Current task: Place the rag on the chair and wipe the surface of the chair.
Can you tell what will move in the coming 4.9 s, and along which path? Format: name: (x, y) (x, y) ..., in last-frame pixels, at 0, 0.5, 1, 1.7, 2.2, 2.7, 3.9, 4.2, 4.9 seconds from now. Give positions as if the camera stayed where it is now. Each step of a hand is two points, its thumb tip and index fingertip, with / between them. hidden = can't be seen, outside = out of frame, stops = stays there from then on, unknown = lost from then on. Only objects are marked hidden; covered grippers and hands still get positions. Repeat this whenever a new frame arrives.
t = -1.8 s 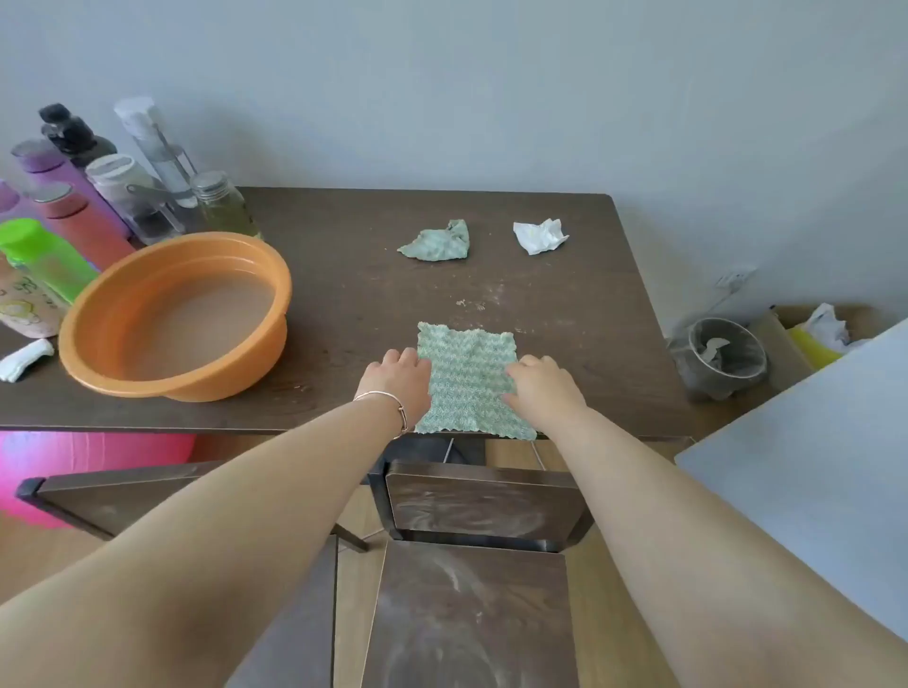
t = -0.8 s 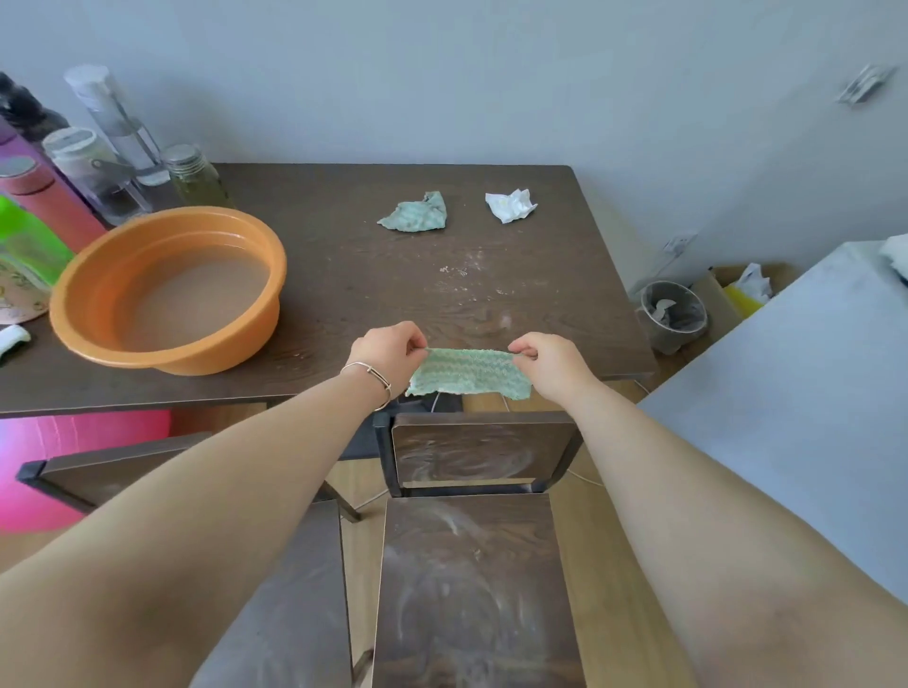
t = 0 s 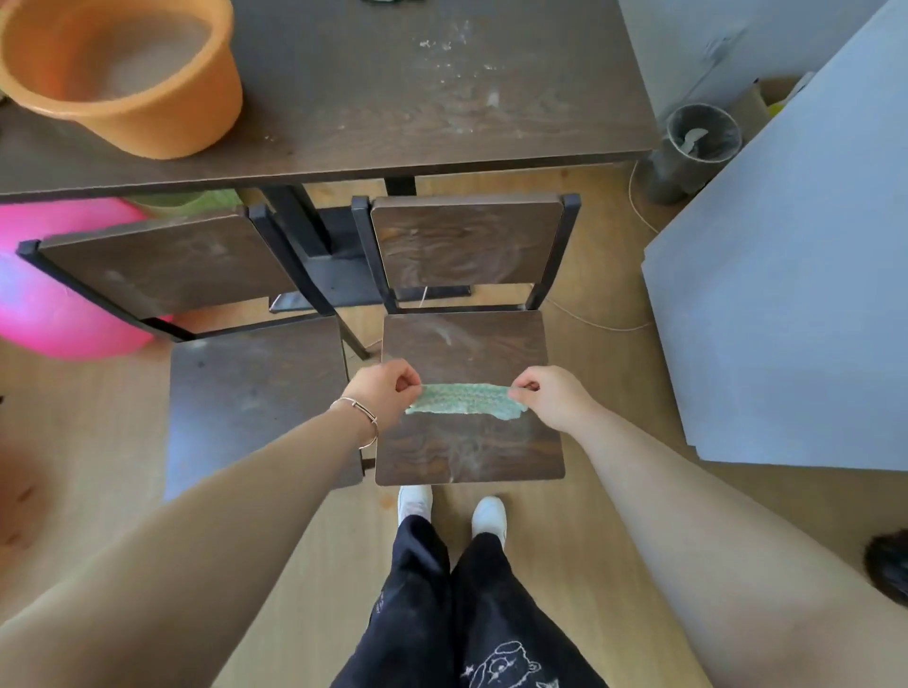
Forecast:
green and white zigzag rag: (467, 400) (471, 431) (465, 392) (440, 387) (429, 382) (385, 326) (399, 494) (396, 373) (405, 340)
left hand: (418, 387)/(416, 390) (434, 427)/(434, 429) (420, 378)/(421, 366) (390, 404)/(381, 381) (383, 403)/(374, 380) (358, 395)/(348, 375) (367, 443)/(359, 424) (369, 405)/(361, 387) (375, 392)/(366, 375)
right hand: (510, 389)/(511, 395) (506, 420)/(508, 425) (492, 378)/(500, 374) (440, 386)/(439, 383) (437, 381)/(432, 378) (386, 330)/(392, 321) (409, 500)/(407, 494) (403, 382)/(401, 376) (409, 350)/(410, 347)

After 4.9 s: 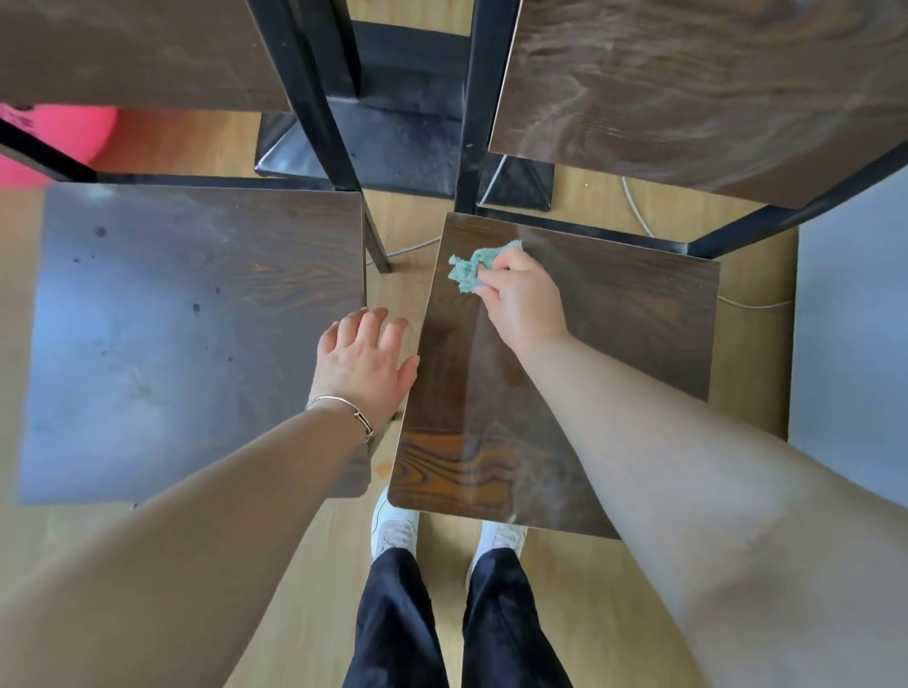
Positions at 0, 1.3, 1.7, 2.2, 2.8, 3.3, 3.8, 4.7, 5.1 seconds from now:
green and white zigzag rag: (477, 267) (536, 294) (518, 232) (500, 373) (483, 517) (581, 268) (558, 260) (518, 501) (603, 302)
left hand: (413, 352)/(400, 316) (435, 408)/(428, 373) (446, 364)/(435, 328) (447, 432)/(439, 392) (448, 499)/(437, 459) (495, 396)/(484, 357) (514, 347)/(501, 311) (496, 486)/(482, 442) (530, 404)/(513, 363)
right hand: (481, 285)/(483, 279) (546, 300)/(550, 290) (524, 240)/(530, 236) (503, 391)/(511, 393) (487, 540)/(487, 530) (595, 271)/(593, 271) (561, 266)/(568, 265) (525, 523)/(528, 522) (620, 299)/(618, 294)

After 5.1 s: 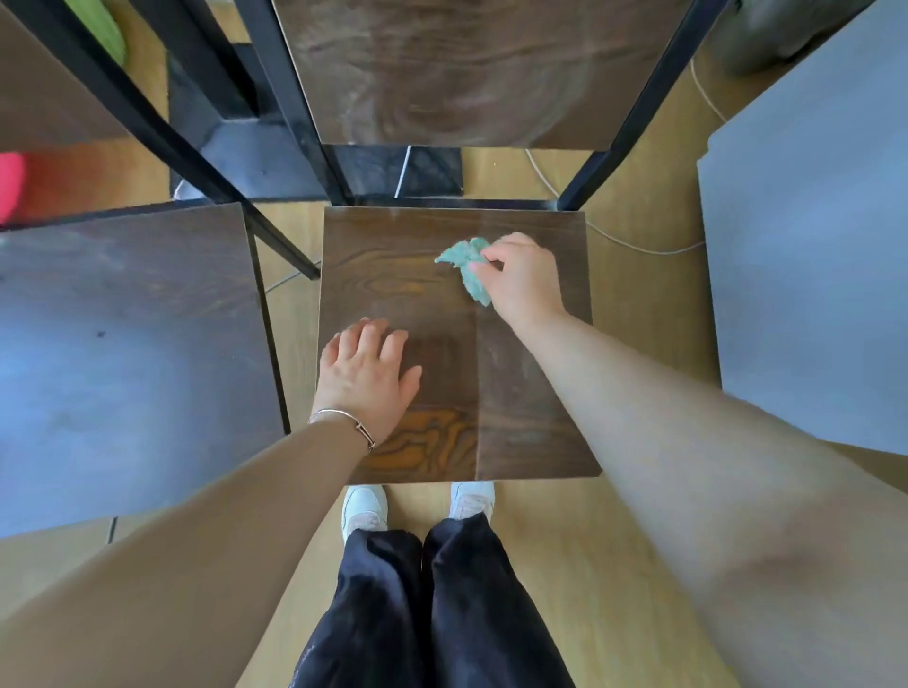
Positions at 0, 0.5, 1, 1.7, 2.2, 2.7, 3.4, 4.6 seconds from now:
green and white zigzag rag: (470, 264) (475, 236) (468, 400) (485, 357) (510, 212) (503, 328) (489, 459) (532, 309)
left hand: (413, 366)/(398, 333) (430, 328)/(413, 299) (430, 418)/(416, 384) (436, 396)/(423, 362) (468, 310)/(453, 280) (464, 374)/(448, 342) (467, 440)/(454, 405) (483, 373)/(468, 340)
right hand: (481, 259)/(484, 255) (478, 235)/(485, 232) (476, 418)/(486, 423) (494, 363)/(496, 357) (520, 206)/(525, 205) (512, 339)/(522, 347) (503, 466)/(501, 462) (549, 315)/(544, 309)

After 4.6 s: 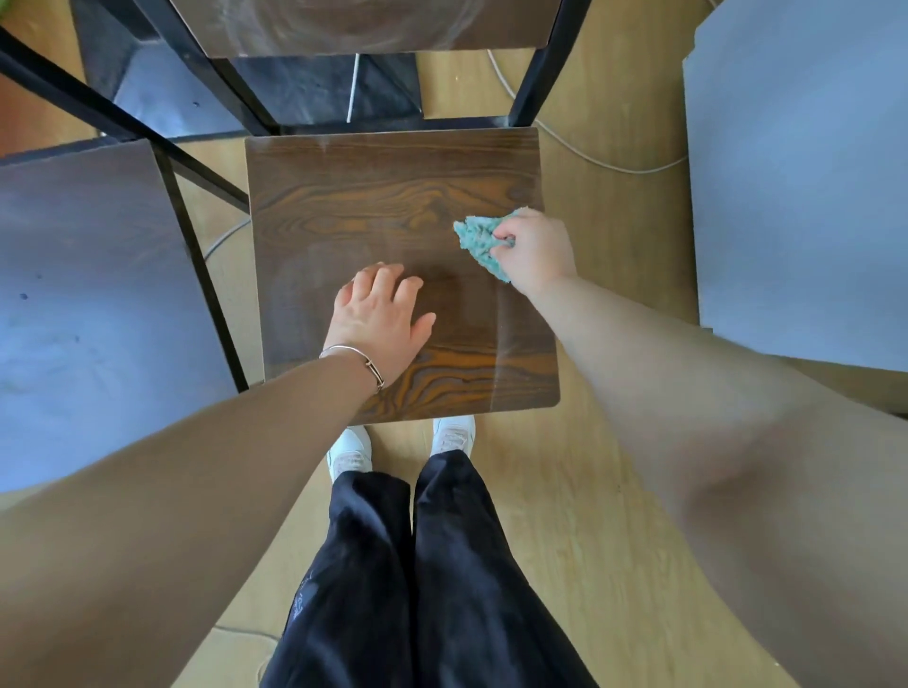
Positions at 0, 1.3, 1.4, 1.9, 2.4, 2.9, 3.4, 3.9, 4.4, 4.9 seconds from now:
green and white zigzag rag: (484, 241) (510, 150) (509, 157) (529, 332) (531, 383) (466, 388) (374, 393) (254, 399) (440, 237) (524, 137)
left hand: (428, 312)/(412, 279) (448, 290)/(430, 262) (450, 291)/(434, 261) (466, 327)/(450, 298) (448, 380)/(436, 350) (359, 393)/(347, 360) (260, 426)/(251, 392) (197, 434)/(182, 402) (310, 314)/(297, 281) (381, 214)/(365, 183)
right hand: (501, 247)/(496, 241) (528, 142)/(527, 137) (525, 152)/(526, 144) (546, 346)/(541, 341) (549, 395)/(545, 389) (479, 405)/(476, 399) (389, 407)/(387, 402) (264, 410)/(267, 403) (455, 234)/(464, 227) (533, 128)/(541, 122)

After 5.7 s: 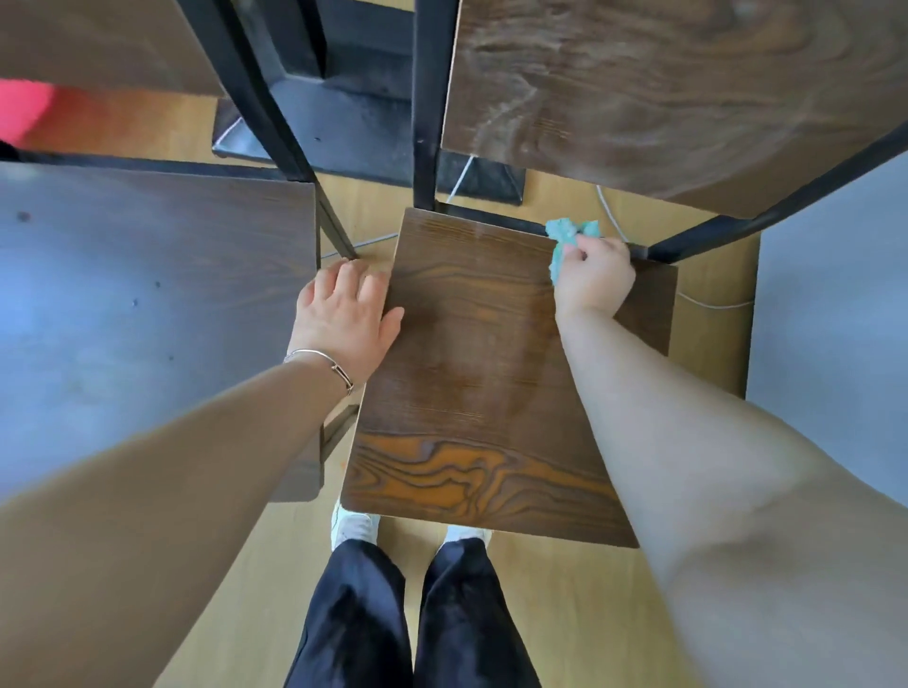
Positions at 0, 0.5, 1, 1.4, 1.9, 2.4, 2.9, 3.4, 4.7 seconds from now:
green and white zigzag rag: (566, 241) (418, 224) (381, 356) (385, 480) (594, 467) (439, 480) (313, 491) (495, 414) (544, 419)
left hand: (396, 307)/(377, 276) (331, 327)/(316, 298) (331, 400)/(316, 369) (343, 476)/(330, 437) (358, 469)/(345, 428) (315, 485)/(302, 445) (217, 500)/(197, 469) (352, 450)/(332, 412) (501, 384)/(491, 382)
right hand: (583, 245)/(586, 233) (425, 223)/(428, 214) (391, 375)/(389, 368) (401, 502)/(395, 492) (599, 488)/(599, 475) (448, 504)/(445, 495) (316, 502)/(319, 497) (505, 427)/(510, 421) (597, 395)/(605, 410)

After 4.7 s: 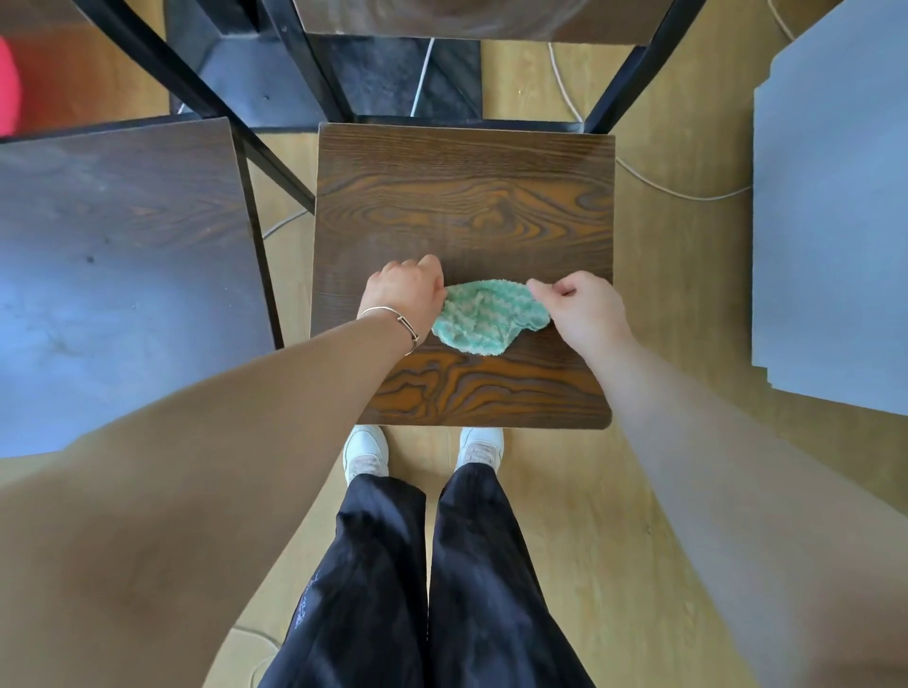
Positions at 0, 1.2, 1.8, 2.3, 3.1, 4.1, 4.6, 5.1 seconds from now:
green and white zigzag rag: (490, 314) (483, 296) (440, 293) (499, 152) (319, 143) (463, 321) (421, 347) (563, 399)
left hand: (440, 284)/(432, 284) (383, 324)/(376, 286) (358, 306)/(340, 271) (315, 272)/(303, 242) (252, 263)/(238, 233) (329, 359)/(326, 324) (340, 356)/(333, 322) (384, 391)/(379, 356)
right hand: (538, 279)/(553, 297) (553, 294)/(564, 287) (442, 312)/(440, 283) (510, 151)/(516, 143) (315, 143)/(328, 119) (476, 337)/(474, 320) (430, 363)/(429, 345) (575, 416)/(575, 398)

